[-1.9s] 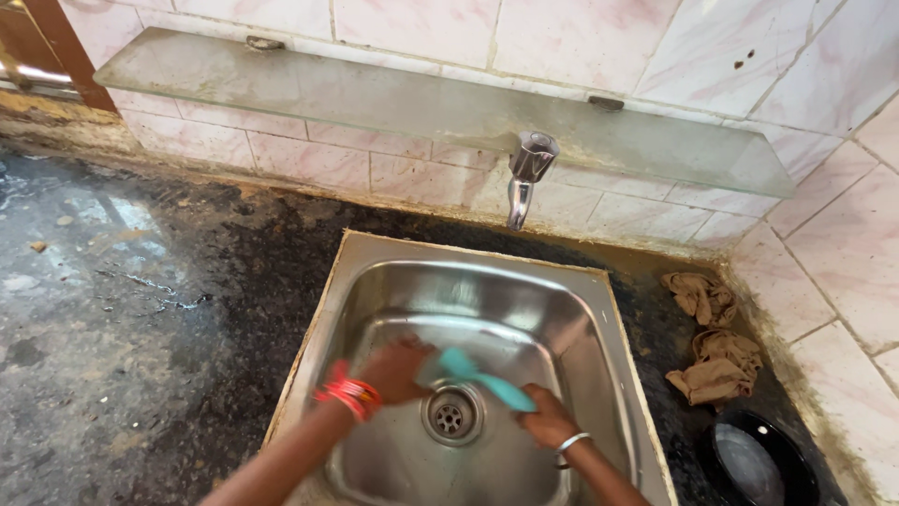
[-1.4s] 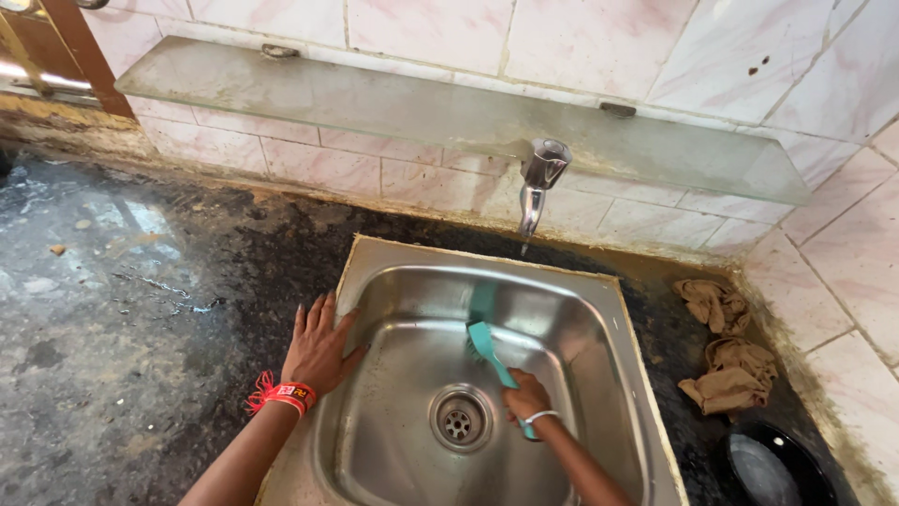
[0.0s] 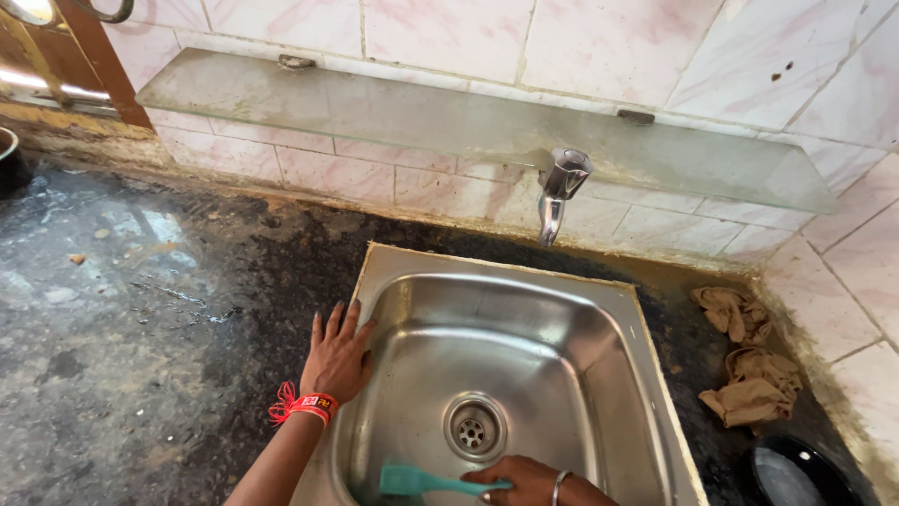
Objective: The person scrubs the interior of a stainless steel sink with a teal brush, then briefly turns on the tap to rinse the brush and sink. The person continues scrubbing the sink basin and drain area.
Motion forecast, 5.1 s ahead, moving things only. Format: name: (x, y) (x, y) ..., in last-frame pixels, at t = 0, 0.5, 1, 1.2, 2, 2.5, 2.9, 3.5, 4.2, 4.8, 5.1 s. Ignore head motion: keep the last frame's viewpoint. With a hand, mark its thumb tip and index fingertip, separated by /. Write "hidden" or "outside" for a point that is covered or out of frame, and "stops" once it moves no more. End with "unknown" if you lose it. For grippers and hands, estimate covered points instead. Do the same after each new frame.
teal scrub brush: (449, 485) (453, 403) (559, 390) (534, 380) (591, 444) (485, 381) (454, 489) (422, 392) (552, 390) (491, 378) (571, 398)
right hand: (476, 497)/(452, 476) (468, 436)/(462, 410) (562, 413)/(561, 398) (532, 401)/(532, 398) (604, 461)/(601, 457) (474, 418)/(480, 407) (465, 503)/(457, 484) (430, 416)/(430, 408) (546, 402)/(549, 393) (500, 395)/(497, 379) (559, 404)/(559, 394)

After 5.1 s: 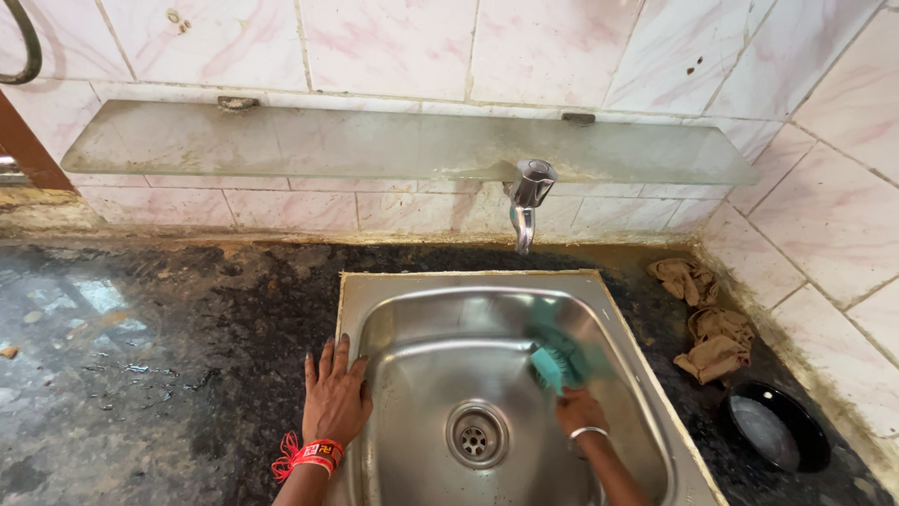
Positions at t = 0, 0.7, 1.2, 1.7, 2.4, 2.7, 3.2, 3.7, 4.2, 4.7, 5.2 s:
teal scrub brush: (559, 388) (590, 316) (451, 330) (509, 320) (578, 319) (430, 307) (407, 423) (402, 438) outside (559, 464) (502, 374)
left hand: (361, 387)/(362, 353) (359, 387)/(358, 344) (359, 385)/(358, 345) (357, 388)/(357, 347) (357, 380)/(342, 335) (313, 353)/(305, 331) (293, 357)/(283, 337) (294, 363)/(290, 341) (296, 362)/(295, 341) (345, 373)/(331, 346) (467, 415)/(461, 402)
right hand: (550, 395)/(547, 386) (589, 333)/(592, 320) (461, 356)/(460, 350) (513, 348)/(510, 337) (586, 337)/(586, 325) (443, 321)/(439, 315) (437, 443)/(421, 427) (438, 460)/(436, 457) outside (596, 477)/(578, 460) (515, 308)/(512, 273)

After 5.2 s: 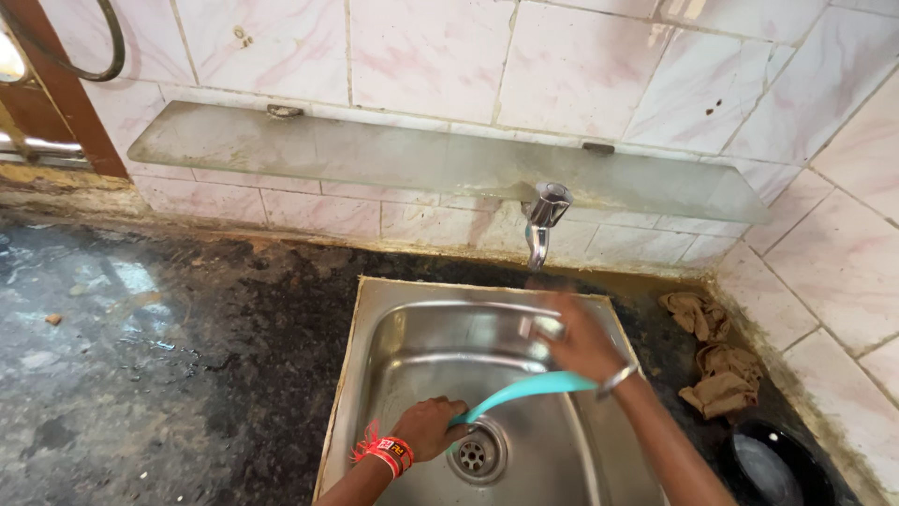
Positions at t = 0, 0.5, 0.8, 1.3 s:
teal scrub brush: (508, 394) (539, 359) (552, 351) (477, 369)
left hand: (470, 430)/(465, 417) (489, 382)/(486, 369) (509, 366)/(508, 353) (455, 384)/(454, 367)
right hand: (526, 328)/(526, 293) (528, 201)/(526, 191) (597, 235)/(577, 230) (541, 296)/(540, 300)

